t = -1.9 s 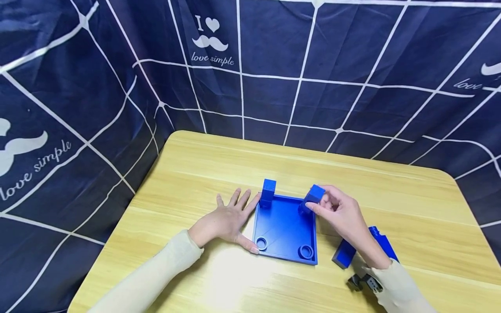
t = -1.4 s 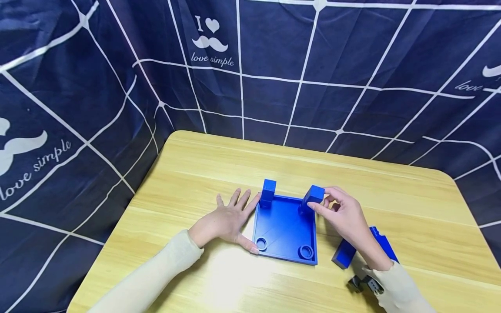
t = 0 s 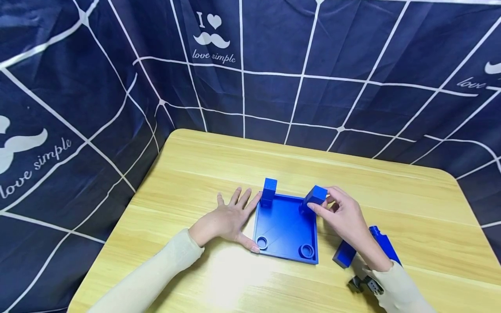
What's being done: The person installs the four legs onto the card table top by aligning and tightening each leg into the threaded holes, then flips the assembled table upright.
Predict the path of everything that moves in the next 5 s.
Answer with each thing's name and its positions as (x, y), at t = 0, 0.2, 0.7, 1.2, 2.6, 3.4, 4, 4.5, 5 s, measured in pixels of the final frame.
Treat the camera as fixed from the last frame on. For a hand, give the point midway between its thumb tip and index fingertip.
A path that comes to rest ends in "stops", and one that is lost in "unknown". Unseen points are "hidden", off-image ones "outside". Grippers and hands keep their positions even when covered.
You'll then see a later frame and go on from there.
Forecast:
right hand: (321, 203) (319, 197) (321, 204) (322, 204) (324, 205) (353, 216) (393, 228) (410, 246) (405, 257)

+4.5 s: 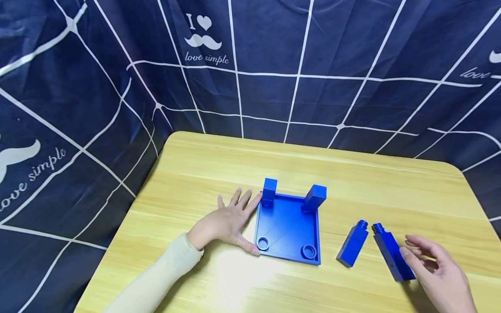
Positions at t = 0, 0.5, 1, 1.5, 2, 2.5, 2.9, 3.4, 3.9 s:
blue square table leg: (393, 254) (392, 254) (395, 251) (402, 245) (419, 228) (416, 227) (402, 226) (383, 225) hidden
right hand: (414, 245) (409, 256) (411, 265) (422, 259) (439, 242) (439, 236) (428, 231) (407, 219) unknown

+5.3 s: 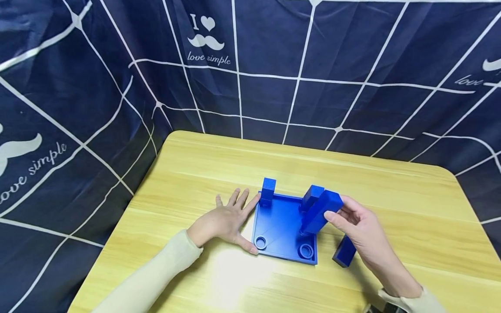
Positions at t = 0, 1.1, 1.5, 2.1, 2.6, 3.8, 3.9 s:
blue square table leg: (321, 214) (275, 223) (266, 227) (264, 231) stops
right hand: (334, 207) (288, 222) (277, 222) (272, 227) (268, 232) (263, 232) (263, 233)

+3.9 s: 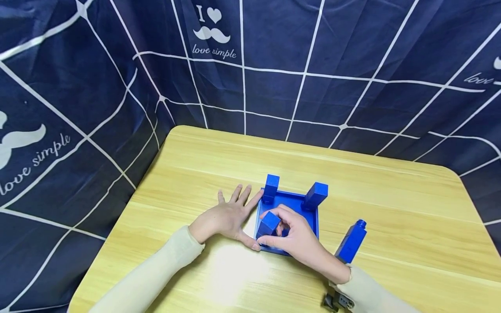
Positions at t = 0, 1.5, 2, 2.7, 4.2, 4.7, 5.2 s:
right hand: (267, 230) (271, 236) (272, 236) (272, 239) (275, 233) (274, 238) (277, 240)

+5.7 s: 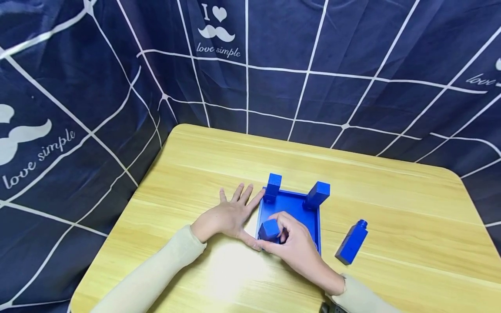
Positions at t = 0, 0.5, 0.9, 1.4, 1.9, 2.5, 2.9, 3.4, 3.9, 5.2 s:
blue square table leg: (352, 242) (352, 242) (352, 242) (352, 242) (352, 242) (352, 242) (352, 242) (357, 240) (356, 239) (377, 220)
right hand: (275, 242) (274, 237) (271, 234) (283, 236) (319, 227) (356, 230) (372, 232) (373, 239) (363, 233) (381, 222)

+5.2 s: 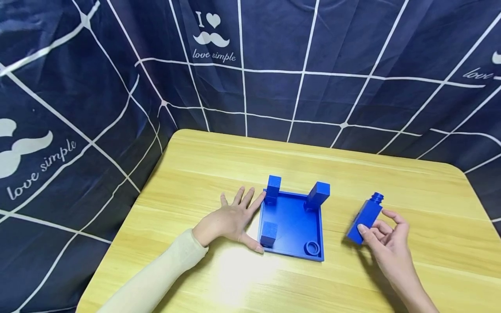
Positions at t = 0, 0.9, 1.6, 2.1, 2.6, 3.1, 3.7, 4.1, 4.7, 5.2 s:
blue square table leg: (365, 220) (402, 219) (394, 215) (367, 223) (335, 228) (330, 233) (327, 238) (322, 243) (316, 238) (316, 239)
right hand: (382, 220) (406, 217) (385, 219) (367, 224) (345, 231) (337, 237) (334, 244) (334, 246) (327, 244) (331, 249)

